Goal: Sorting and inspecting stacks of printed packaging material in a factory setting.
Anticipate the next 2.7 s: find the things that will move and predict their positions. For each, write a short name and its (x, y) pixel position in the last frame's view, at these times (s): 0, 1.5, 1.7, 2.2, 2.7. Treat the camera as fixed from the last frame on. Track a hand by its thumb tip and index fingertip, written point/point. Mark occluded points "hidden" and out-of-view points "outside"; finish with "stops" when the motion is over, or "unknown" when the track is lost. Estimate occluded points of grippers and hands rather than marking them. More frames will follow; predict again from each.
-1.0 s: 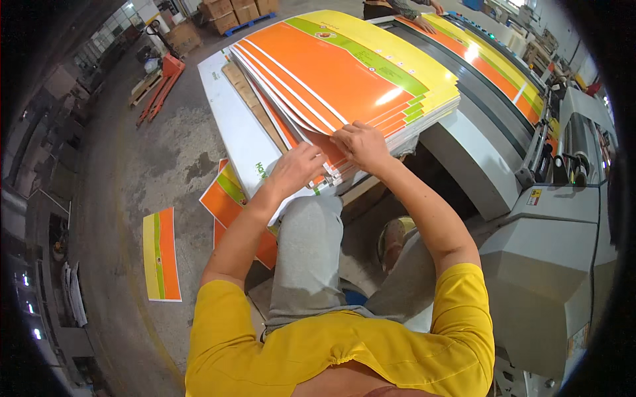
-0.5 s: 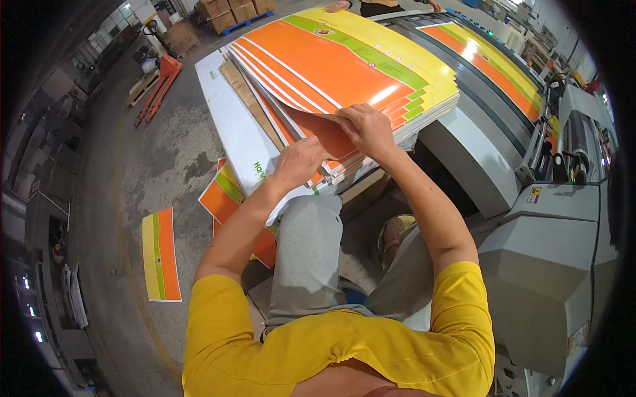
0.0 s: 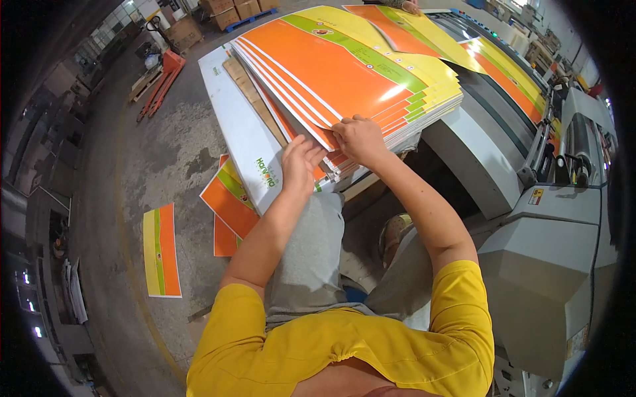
left hand: (305, 140)/(304, 134) (322, 147)/(323, 149) (322, 146)/(324, 149) (308, 135)/(321, 138) (312, 135)/(323, 144)
right hand: (336, 136)/(338, 134) (335, 143)/(335, 139) (334, 145)/(335, 142) (323, 150)/(327, 139) (329, 150)/(328, 141)

